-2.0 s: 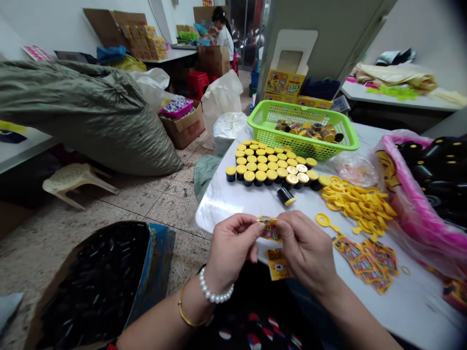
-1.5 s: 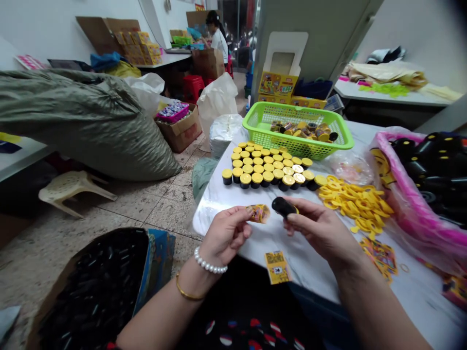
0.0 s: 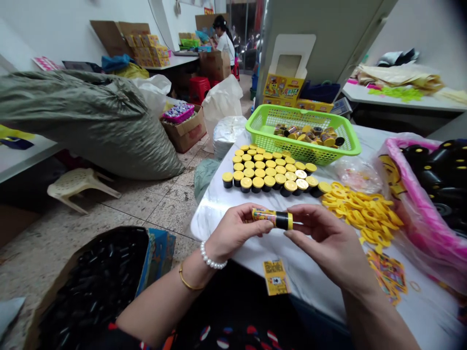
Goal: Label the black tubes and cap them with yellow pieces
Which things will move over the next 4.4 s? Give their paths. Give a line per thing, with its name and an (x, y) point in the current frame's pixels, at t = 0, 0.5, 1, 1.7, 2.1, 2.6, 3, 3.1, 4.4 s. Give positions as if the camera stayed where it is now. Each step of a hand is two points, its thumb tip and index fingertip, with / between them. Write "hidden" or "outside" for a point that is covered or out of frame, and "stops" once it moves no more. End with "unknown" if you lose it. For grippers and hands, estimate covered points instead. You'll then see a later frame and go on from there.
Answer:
yellow printed label sleeve: (276, 277) (276, 277) (276, 277) (278, 276) (285, 271) (286, 245) (287, 237) (287, 235) (283, 228)
left hand: (278, 226)/(274, 217) (277, 226)/(276, 213) (281, 221)/(278, 206) (271, 293)/(285, 278) (270, 276)/(281, 278) (284, 240)/(279, 243) (273, 236)/(271, 238) (279, 245)/(273, 238) (281, 235)/(279, 229)
right hand: (287, 231)/(286, 211) (282, 230)/(283, 219) (288, 216)/(284, 221) (322, 138)/(318, 147) (312, 255)/(297, 266) (310, 235)/(296, 229) (287, 235)/(288, 255) (287, 234)/(286, 255) (285, 233)/(283, 237)

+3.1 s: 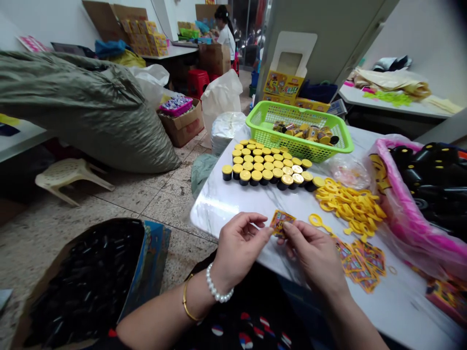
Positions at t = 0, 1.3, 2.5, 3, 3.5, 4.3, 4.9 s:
yellow printed label sleeve: (282, 224) (279, 216) (259, 202) (258, 202) (257, 201) (259, 206) (259, 205)
black tube with yellow cap: (287, 182) (287, 182) (282, 183) (282, 196) (275, 201) (265, 206) (262, 205)
left hand: (275, 231)/(269, 225) (277, 222)/(275, 217) (255, 200)/(257, 205) (255, 200)/(256, 204) (255, 197)/(254, 203) (272, 215)/(271, 202) (269, 214)/(268, 198)
right hand: (281, 222)/(280, 241) (280, 221)/(278, 225) (284, 188)/(285, 187) (290, 192)/(279, 189) (278, 200)/(280, 195) (274, 216)/(272, 203) (268, 212)/(267, 207)

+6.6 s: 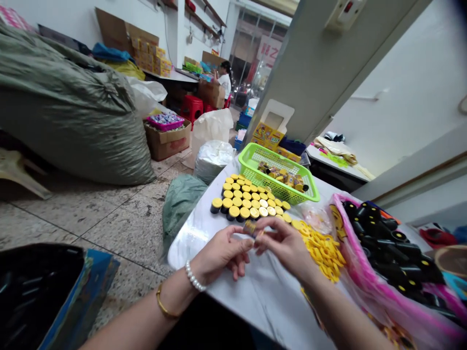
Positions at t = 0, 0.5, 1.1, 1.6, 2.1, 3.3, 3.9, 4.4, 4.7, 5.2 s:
yellow printed label sleeve: hidden hidden hidden (321, 303) (262, 251) (258, 253) (262, 255) (261, 252) (259, 254) (257, 253)
left hand: (258, 241)/(250, 236) (266, 255)/(260, 248) (270, 258)/(263, 250) (268, 263)/(262, 255) (265, 254)/(256, 259) (251, 249)/(246, 252) (257, 257)/(252, 255) (256, 258)/(255, 250) (252, 254)/(250, 249) (250, 251)/(248, 251)
right hand: (259, 232)/(262, 225) (328, 253)/(326, 255) (316, 284)/(319, 284) (315, 289)/(320, 294) (266, 257)/(262, 238) (258, 252)/(255, 261) (258, 257)/(257, 256) (257, 254)/(255, 258) (257, 253)/(254, 259) (260, 248)/(258, 264)

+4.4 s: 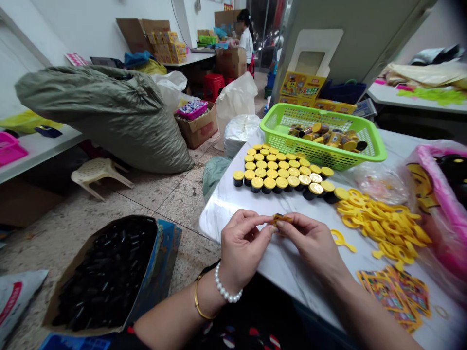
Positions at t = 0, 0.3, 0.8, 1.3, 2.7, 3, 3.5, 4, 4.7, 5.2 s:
yellow printed label sleeve: (282, 221) (279, 223) (279, 222) (277, 221) (258, 203) (274, 205) (283, 202) (263, 211) (261, 207) (266, 202)
black tube with yellow cap: (239, 178) (239, 178) (239, 178) (239, 178) (278, 202) (294, 205) (295, 202) (272, 213) (267, 209) (271, 206)
left hand: (273, 226)/(274, 218) (269, 222)/(268, 217) (267, 219)/(268, 219) (273, 221)/(271, 224) (254, 198)/(253, 203) (272, 199)/(270, 203) (267, 198)/(262, 191) (274, 214)/(273, 205) (275, 213)/(269, 207) (274, 206)/(268, 199)
right hand: (277, 222)/(276, 226) (277, 221)/(276, 228) (281, 217)/(281, 232) (278, 222)/(278, 234) (290, 201)/(287, 191) (300, 205)/(300, 195) (296, 212)/(301, 196) (281, 222)/(281, 205) (273, 218)/(275, 210) (278, 215)/(277, 211)

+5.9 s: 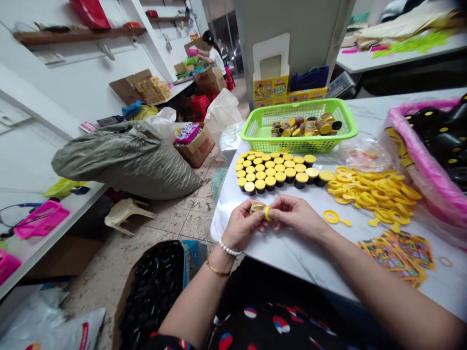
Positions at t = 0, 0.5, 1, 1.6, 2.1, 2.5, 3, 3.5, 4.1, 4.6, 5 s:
yellow printed label sleeve: hidden hidden hidden hidden hidden hidden hidden (371, 249) (306, 234) (286, 235) (288, 236)
left hand: (267, 212)/(264, 209) (256, 204)/(260, 204) (254, 203)/(260, 216) (255, 207)/(265, 210) (256, 208)/(264, 214) (257, 207)/(263, 211) (268, 212)/(269, 210) (285, 221)/(283, 219) (304, 232)/(299, 238) (275, 229)/(276, 229) (277, 232)/(277, 237)
right hand: (266, 214)/(269, 215) (263, 219)/(262, 205) (268, 213)/(270, 210) (267, 219)/(263, 210) (267, 221)/(264, 213) (265, 225)/(260, 202) (315, 113)/(323, 109) (376, 241)/(370, 236) (314, 231)/(314, 217) (292, 231)/(293, 236) (291, 234)/(292, 233)

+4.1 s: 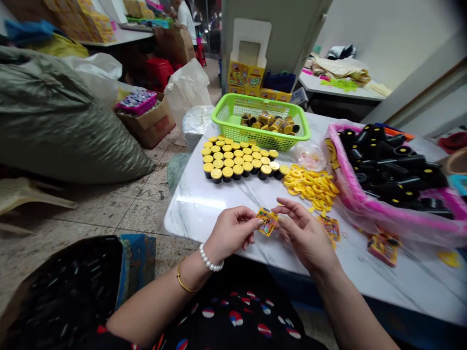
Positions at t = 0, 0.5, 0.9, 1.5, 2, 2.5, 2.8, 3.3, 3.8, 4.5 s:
yellow printed label sleeve: (267, 222) (250, 224) (251, 225) (250, 227) (241, 220) (236, 210) stops
black tube with yellow cap: (282, 172) (282, 172) (282, 172) (282, 172) (282, 172) (268, 202) (257, 208) (256, 210) (256, 211) (246, 211)
left hand: (267, 220)/(261, 226) (241, 218)/(241, 219) (243, 220)/(241, 226) (244, 225)/(244, 228) (239, 213)/(240, 222) (232, 206)/(235, 210) (235, 206)/(237, 211) (236, 207)/(237, 212) (236, 210)/(238, 216) (250, 214)/(251, 206)
right hand: (276, 219)/(274, 206) (256, 219)/(255, 225) (255, 222)/(255, 222) (253, 222)/(252, 228) (275, 186)/(278, 179) (275, 203)/(272, 193) (259, 209)/(257, 204) (255, 209)/(259, 206) (255, 214)/(260, 208) (256, 222)/(256, 202)

